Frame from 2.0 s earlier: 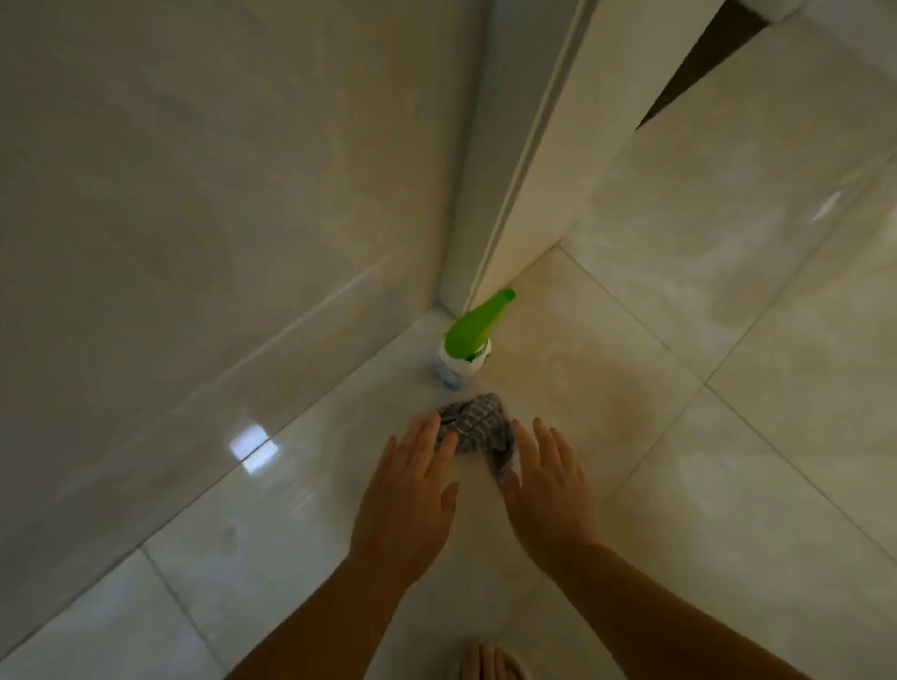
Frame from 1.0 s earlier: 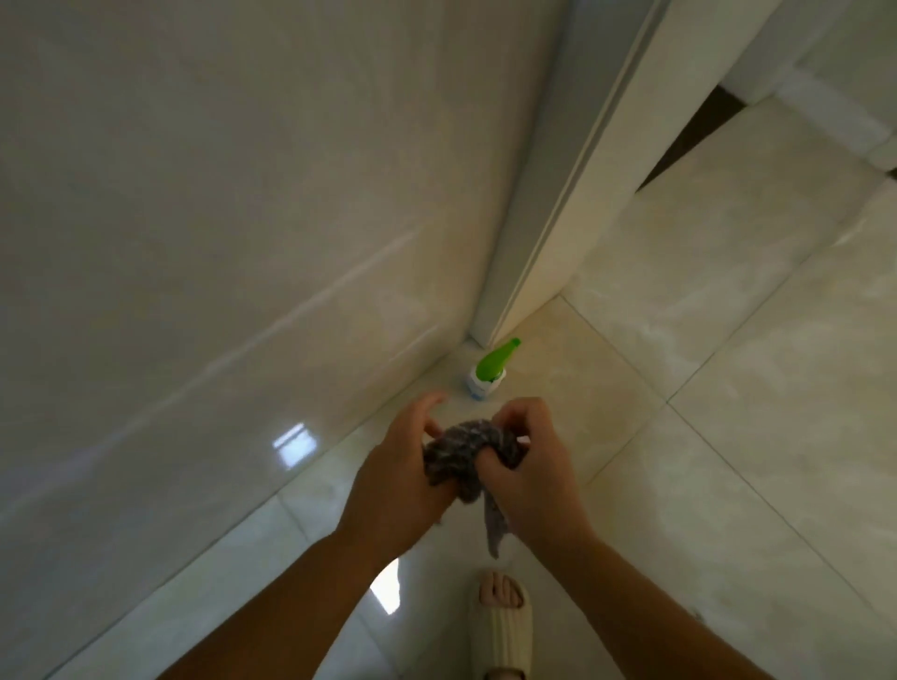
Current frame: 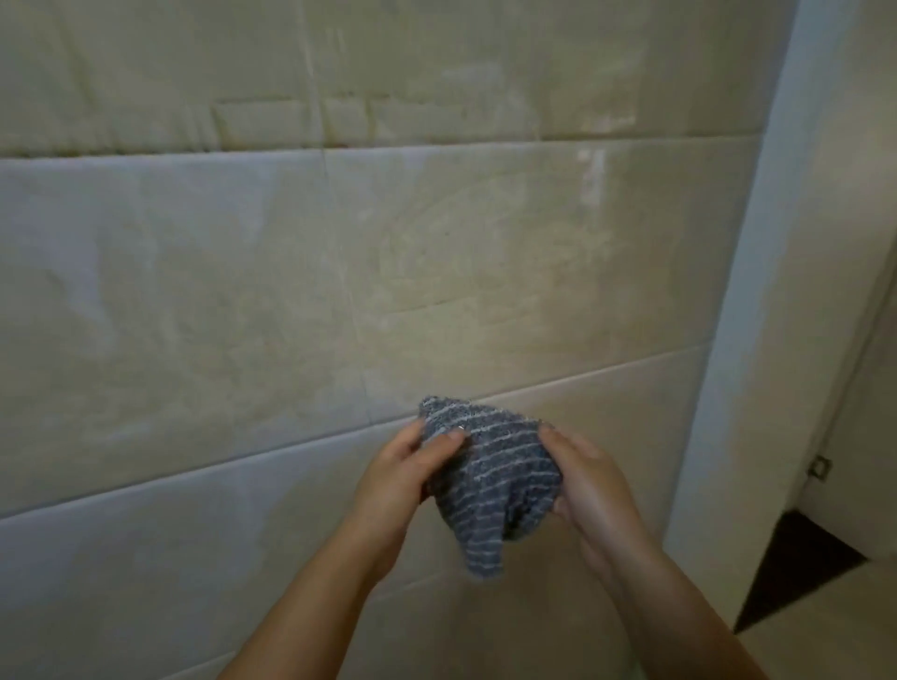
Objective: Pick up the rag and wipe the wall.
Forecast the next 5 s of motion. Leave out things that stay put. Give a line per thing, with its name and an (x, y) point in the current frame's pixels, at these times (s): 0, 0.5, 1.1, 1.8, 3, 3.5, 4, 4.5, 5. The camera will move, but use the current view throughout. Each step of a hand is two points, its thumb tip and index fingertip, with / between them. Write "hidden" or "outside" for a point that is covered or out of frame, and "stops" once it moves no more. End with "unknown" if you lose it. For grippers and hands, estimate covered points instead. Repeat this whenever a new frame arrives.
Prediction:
gray striped rag: (491, 474) (411, 385) (374, 237) (332, 7) outside outside outside outside outside
left hand: (468, 440)/(471, 435) (284, 344)/(284, 271) (185, 145)/(190, 186) outside outside outside outside outside outside
right hand: (533, 429)/(515, 437) (513, 274)/(521, 281) (509, 147)/(496, 155) outside outside outside outside outside outside

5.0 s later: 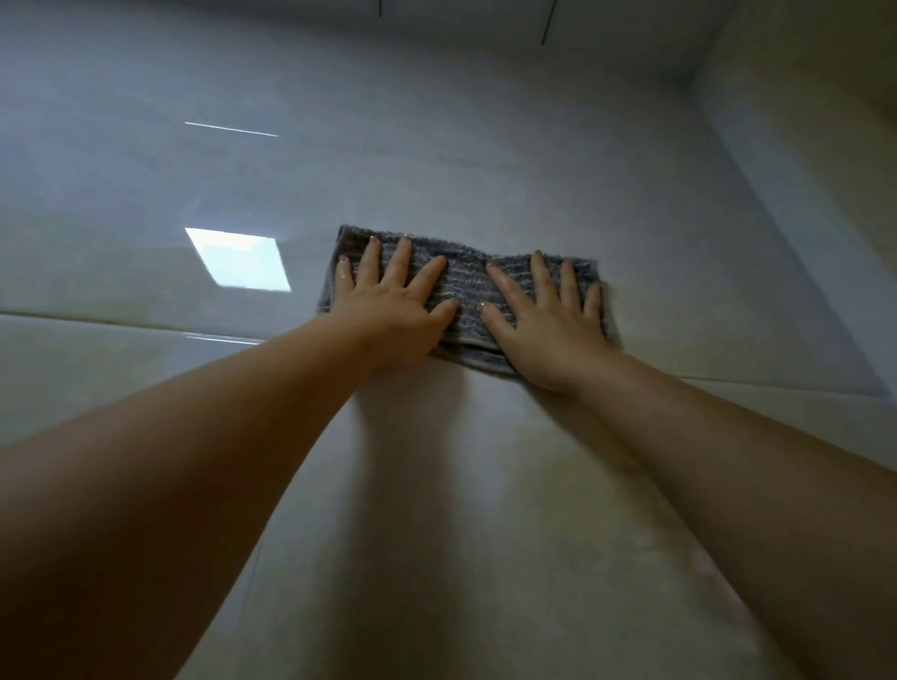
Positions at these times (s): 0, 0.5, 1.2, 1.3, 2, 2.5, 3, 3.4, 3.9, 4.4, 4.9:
gray striped rag: (469, 301) (556, 335) (665, 327) (707, 351) (747, 358) (818, 530) (816, 586) (680, 475) (604, 433) (477, 401) (416, 410)
left hand: (457, 300)/(441, 250) (555, 329)/(531, 276) (667, 326)/(635, 277) (715, 365)/(681, 306) (759, 366)/(718, 307) (820, 520)/(761, 432) (843, 617)/(779, 501) (699, 505)/(652, 405) (587, 447)/(569, 378) (454, 412)/(446, 346) (390, 416)/(385, 342)
right hand: (482, 303)/(489, 262) (578, 337)/(583, 291) (685, 330)/(687, 290) (728, 364)/(732, 318) (768, 365)/(767, 321) (844, 532)/(841, 459) (861, 605)/(847, 517) (700, 482)/(711, 416) (606, 455)/(631, 392) (477, 412)/(510, 354) (417, 414)/(460, 353)

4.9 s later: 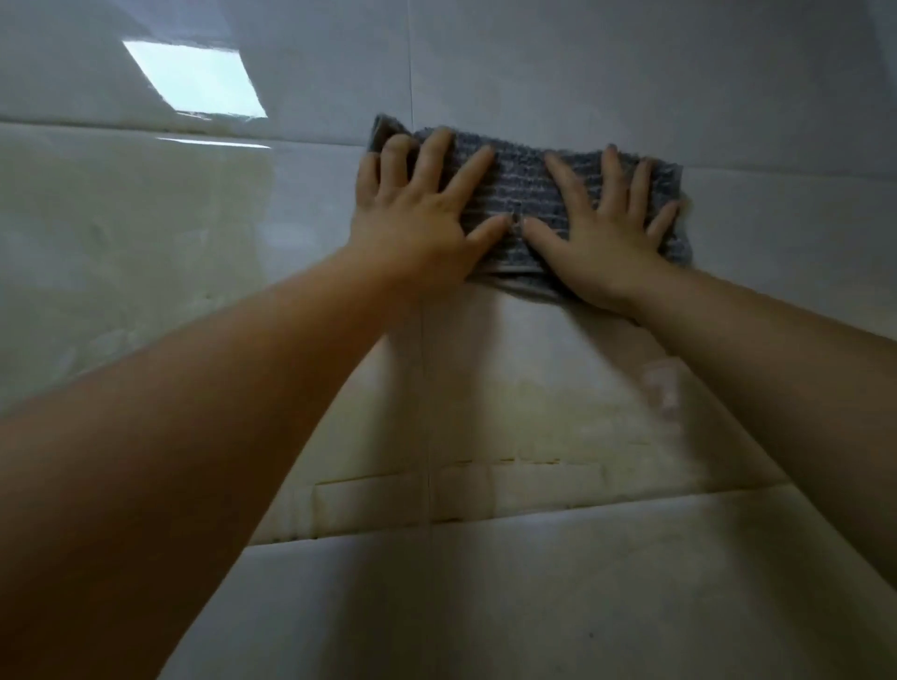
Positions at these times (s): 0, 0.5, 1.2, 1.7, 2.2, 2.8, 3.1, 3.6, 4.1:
gray striped rag: (517, 213) (535, 354) (499, 403) (521, 365) (627, 400) (695, 437) (762, 378) (813, 354) (853, 325)
left hand: (504, 216)/(483, 144) (528, 378)/(494, 292) (483, 435)/(449, 348) (505, 386)/(469, 304) (623, 408)/(580, 325) (701, 450)/(658, 372) (761, 396)/(710, 321) (825, 377)/(772, 310) (875, 336)/(819, 273)
right hand: (520, 216)/(552, 154) (535, 364)/(555, 284) (501, 420)/(514, 340) (531, 368)/(548, 303) (638, 392)/(646, 323) (698, 435)/(695, 366) (769, 379)/(777, 317) (825, 366)/(830, 309) (865, 333)/(856, 279)

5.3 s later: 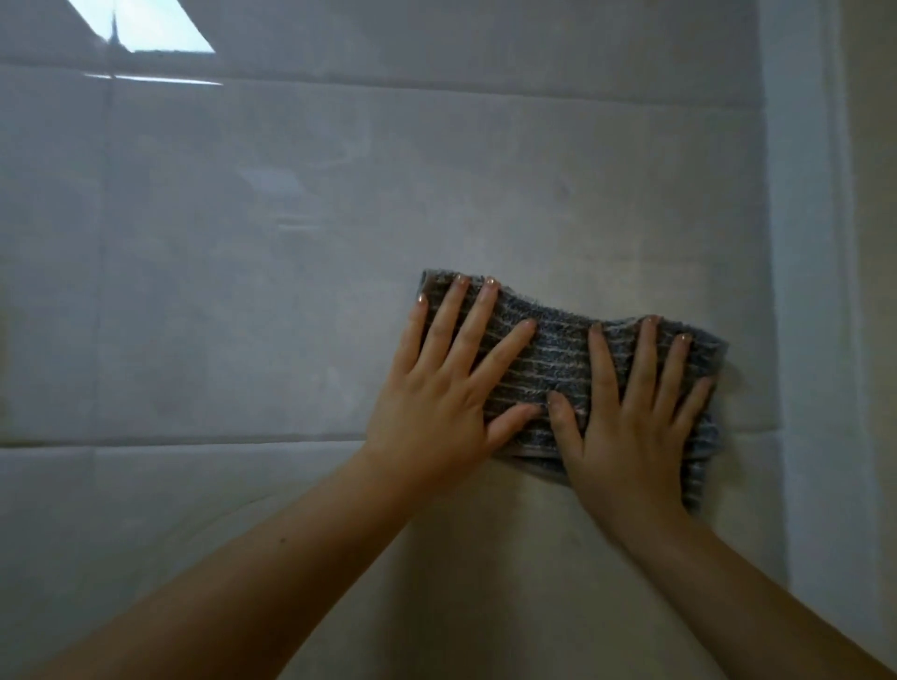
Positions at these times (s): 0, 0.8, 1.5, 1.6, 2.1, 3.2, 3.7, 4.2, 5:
gray striped rag: (555, 381) (117, 363) outside outside outside outside outside outside outside
left hand: (528, 400)/(516, 318) (70, 381)/(60, 298) outside outside outside outside outside outside outside
right hand: (555, 390)/(599, 332) (116, 368)/(165, 290) outside outside outside outside outside outside outside

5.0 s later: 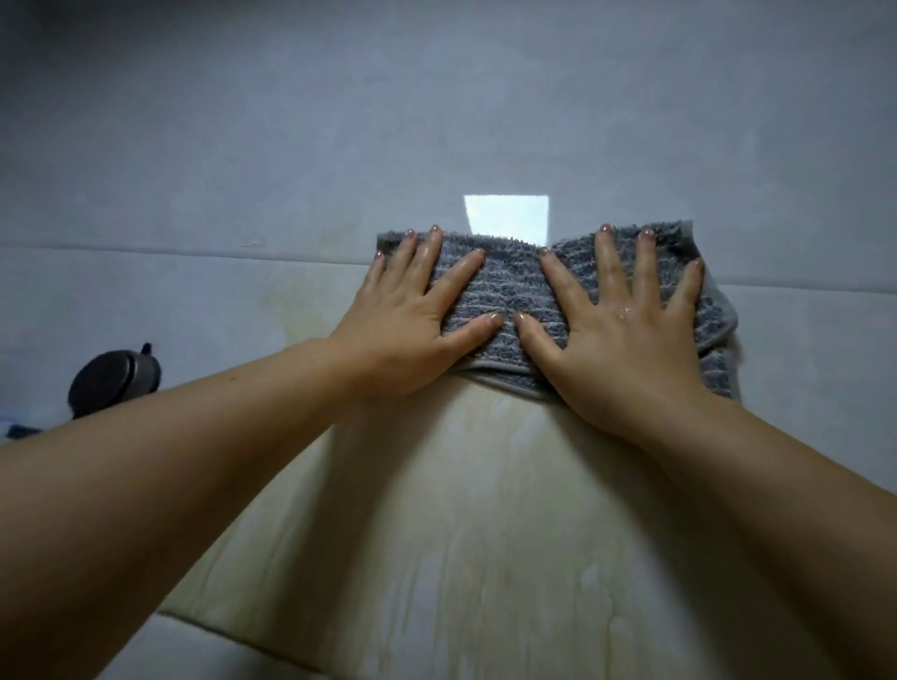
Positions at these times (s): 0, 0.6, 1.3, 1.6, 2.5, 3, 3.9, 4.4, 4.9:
gray striped rag: (521, 311) (512, 246) (353, 273) (439, 300) (357, 367) (312, 498) (600, 353) (578, 435) (330, 540)
left hand: (498, 320)/(480, 244) (474, 251)/(476, 193) (332, 279)/(325, 223) (408, 310)/(400, 244) (327, 381)/(317, 316) (274, 500)/(283, 402) (594, 358)/(559, 281) (544, 437)/(528, 347) (284, 550)/(290, 452)
right hand: (524, 311)/(551, 239) (497, 247)/(552, 196) (339, 281)/(375, 222) (424, 299)/(469, 238) (344, 383)/(386, 317) (315, 512)/(356, 428) (617, 370)/(651, 302) (577, 449)/(629, 368) (318, 561)/(375, 471)

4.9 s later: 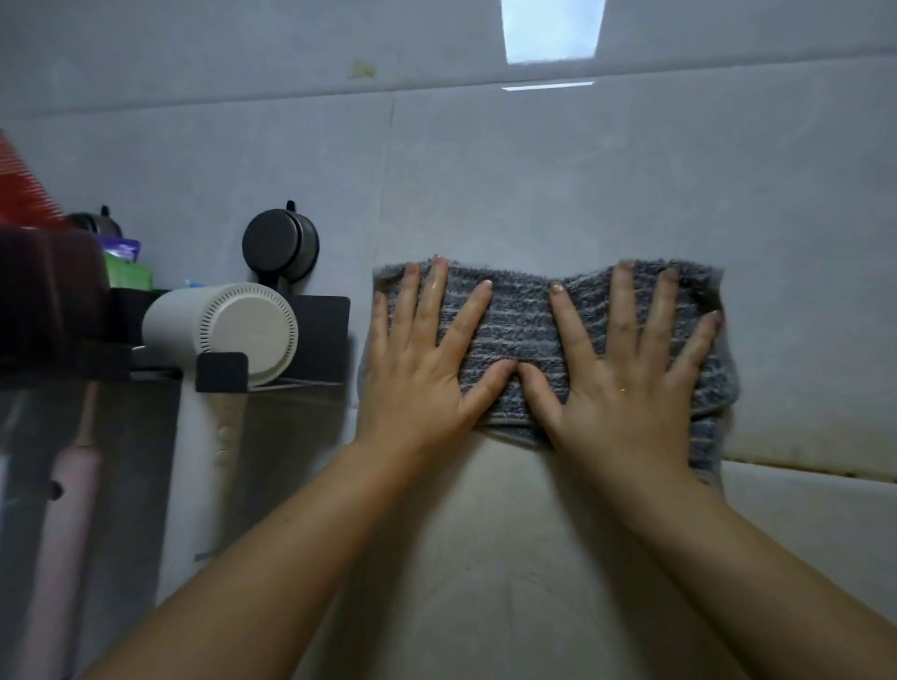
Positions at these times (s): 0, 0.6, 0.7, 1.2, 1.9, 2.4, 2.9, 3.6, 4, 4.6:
gray striped rag: (533, 351) (634, 398) (694, 405) outside (792, 457) (501, 451) (439, 484) (438, 521) outside (528, 542)
left hand: (498, 361)/(472, 286) (633, 407)/(585, 322) (688, 412)/(633, 324) outside (745, 461)/(707, 369) (469, 461)/(443, 381) (410, 488)/(386, 412) (410, 537)/(380, 466) outside/(353, 624) (502, 546)/(466, 470)
right hand: (528, 366)/(561, 292) (651, 419)/(679, 337) (703, 423)/(735, 339) outside (786, 472)/(841, 384) (498, 467)/(529, 392) (436, 489)/(465, 415) (438, 529)/(460, 453) outside/(409, 633) (530, 562)/(552, 489)

